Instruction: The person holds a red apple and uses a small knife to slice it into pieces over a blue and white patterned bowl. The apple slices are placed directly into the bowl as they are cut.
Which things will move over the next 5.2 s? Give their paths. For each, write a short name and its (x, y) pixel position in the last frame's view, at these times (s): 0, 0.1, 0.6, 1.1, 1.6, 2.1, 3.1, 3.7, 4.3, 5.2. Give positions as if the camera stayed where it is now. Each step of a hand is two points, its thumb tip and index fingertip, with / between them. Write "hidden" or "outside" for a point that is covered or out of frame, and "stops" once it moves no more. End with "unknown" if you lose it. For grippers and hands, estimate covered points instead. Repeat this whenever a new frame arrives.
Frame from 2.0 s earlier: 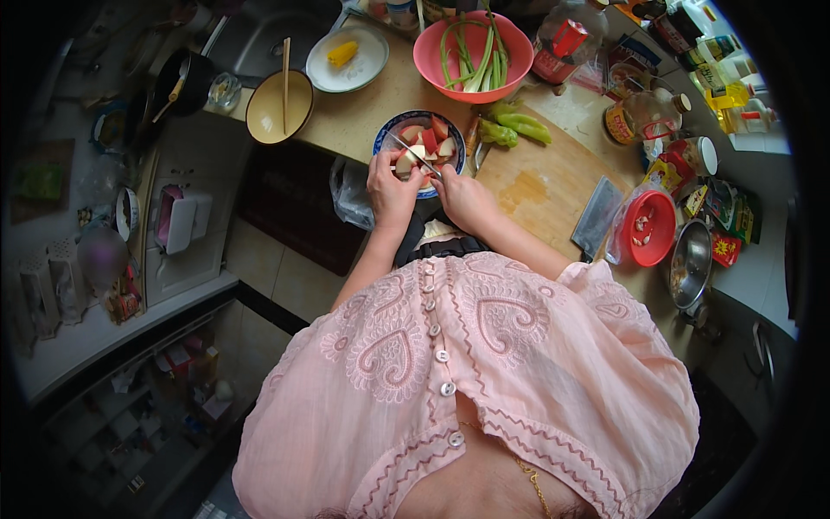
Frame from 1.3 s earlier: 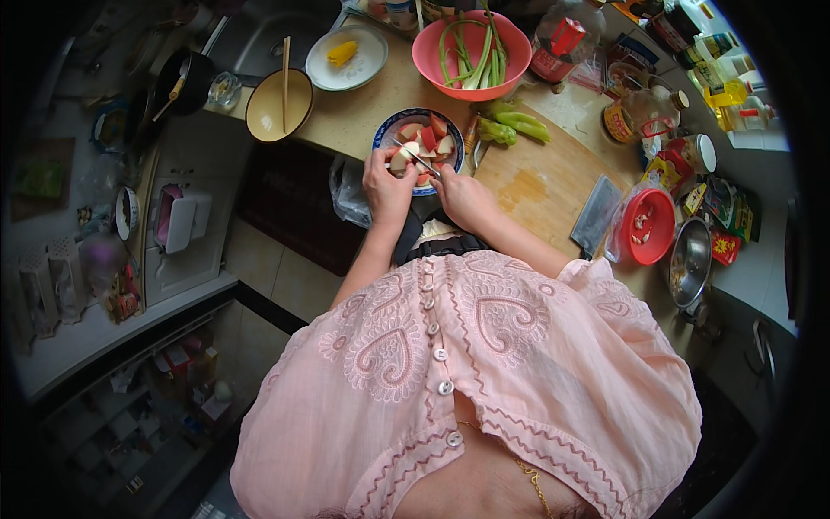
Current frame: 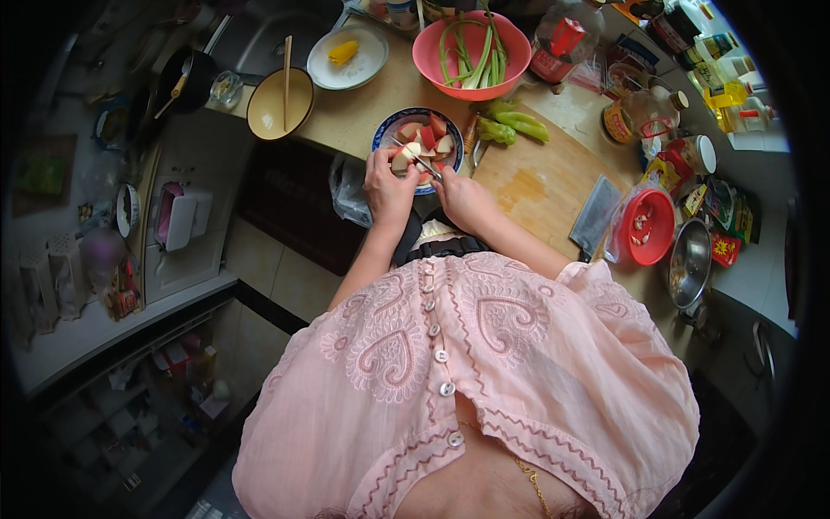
left hand: (415, 168)/(401, 157) (418, 167)/(403, 156) (415, 166)/(399, 157) (408, 164)/(393, 156) (412, 163)/(396, 155) (409, 157)/(394, 149) (402, 159)/(384, 150) (407, 162)/(388, 153) (405, 165)/(386, 157) (414, 169)/(398, 159)

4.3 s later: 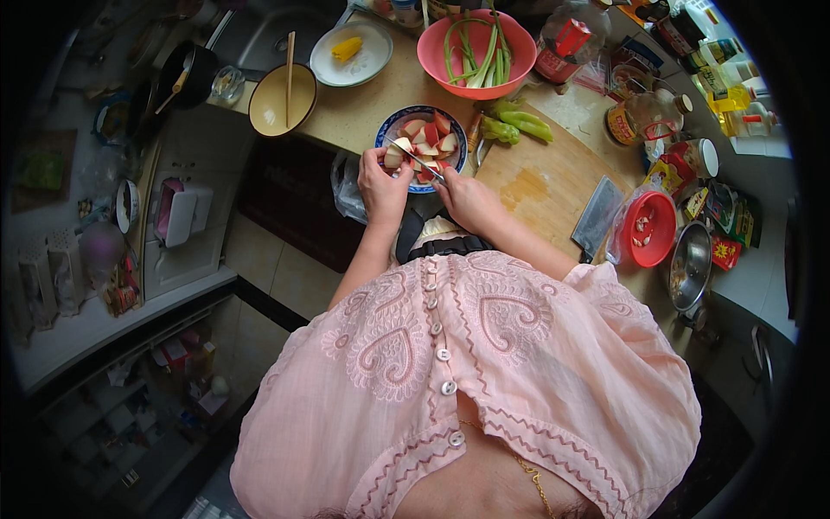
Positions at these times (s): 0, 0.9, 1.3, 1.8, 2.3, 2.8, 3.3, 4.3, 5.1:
red apple: (396, 154) (409, 160) (406, 158) (405, 157) (410, 160) (403, 152) (413, 159) (407, 154) (416, 154)
left hand: (407, 164)/(388, 155) (417, 167)/(400, 157) (416, 167)/(399, 157) (414, 166)/(397, 156) (415, 166)/(399, 156) (412, 162)/(396, 152) (417, 167)/(400, 157) (417, 161)/(401, 151) (421, 160)/(406, 148)

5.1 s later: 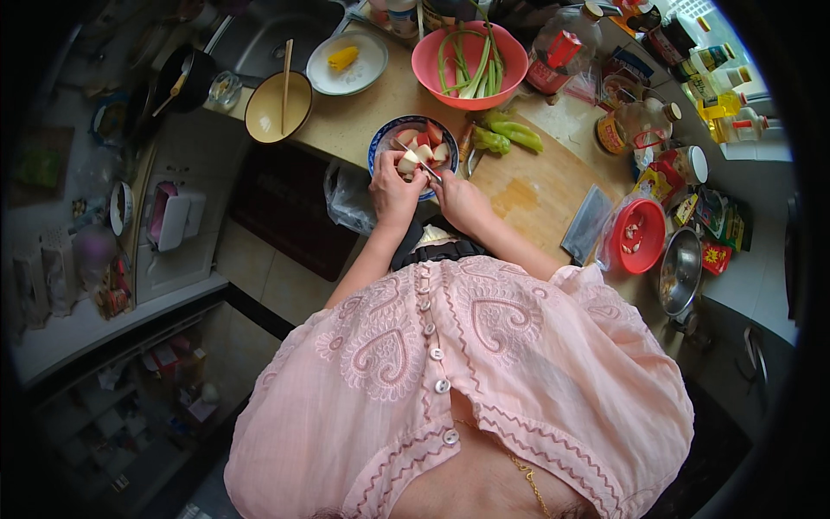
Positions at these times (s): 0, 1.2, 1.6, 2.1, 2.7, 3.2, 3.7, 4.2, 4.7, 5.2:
red apple: (409, 163) (385, 157) (383, 158) (389, 160) (388, 166) (390, 166) (400, 167) (394, 163) (399, 162) (401, 161)
left hand: (414, 169)/(399, 157) (394, 166)/(382, 156) (393, 166)/(378, 154) (399, 167)/(382, 156) (404, 169)/(386, 158) stops

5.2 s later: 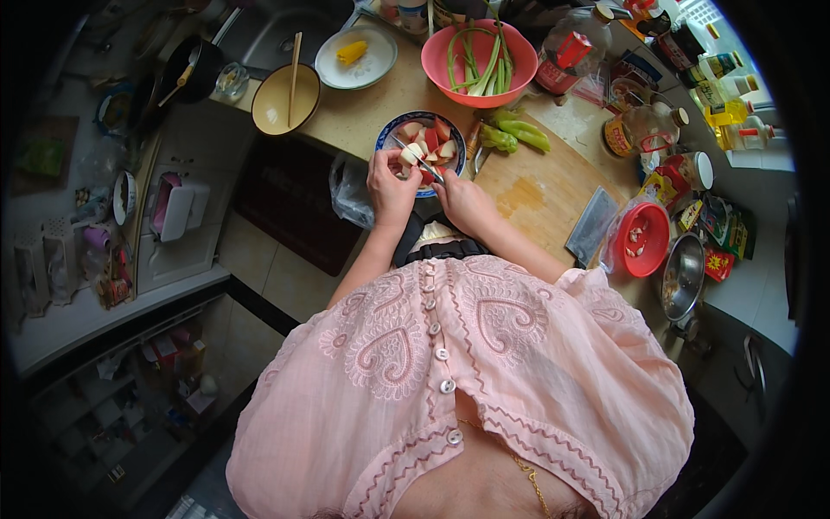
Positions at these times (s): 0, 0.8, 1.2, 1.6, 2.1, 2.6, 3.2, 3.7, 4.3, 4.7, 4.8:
red apple: (407, 157) (403, 150) (406, 151) (404, 150) (409, 150) (410, 150) (402, 147) (382, 148) hidden hidden hidden
left hand: (412, 166)/(397, 154) (410, 160)/(394, 150) (411, 163)/(397, 151) (408, 161)/(395, 150) (411, 162)/(397, 151) (413, 161)/(399, 148) (409, 157)/(395, 146) (392, 154)/(375, 145) (387, 153)/(377, 149) (391, 151)/(389, 149) (392, 151)/(390, 149)

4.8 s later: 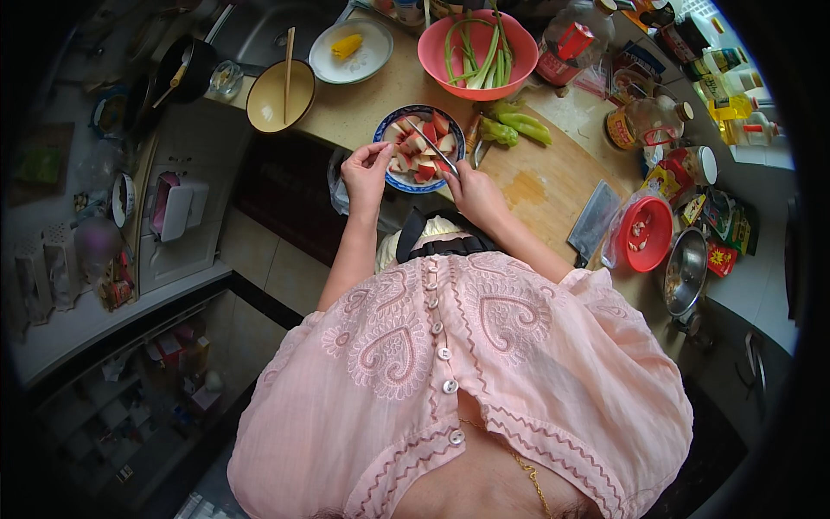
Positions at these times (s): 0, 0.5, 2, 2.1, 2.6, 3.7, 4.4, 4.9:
small steel knife: (444, 158) (441, 157) (453, 158) (458, 158) (517, 181) (528, 171) stops
blue and white patterned bowl: (420, 149) (420, 149) (420, 149) (420, 149) (420, 149) (417, 150) (426, 153) (369, 167)
left hand: (390, 146)/(388, 144) (387, 141)/(381, 147) (403, 158)/(393, 162) (404, 157)/(393, 162) (399, 158)/(393, 155) (380, 167)/(367, 161) (393, 176)/(391, 155) (346, 205)/(339, 191)
right hand: (446, 174)/(459, 177) (444, 175)/(456, 177) (464, 178)/(468, 167) (469, 180)/(472, 169) (521, 195)/(529, 189) (490, 163)/(493, 158) (467, 173)/(463, 167) (419, 170)/(417, 171)

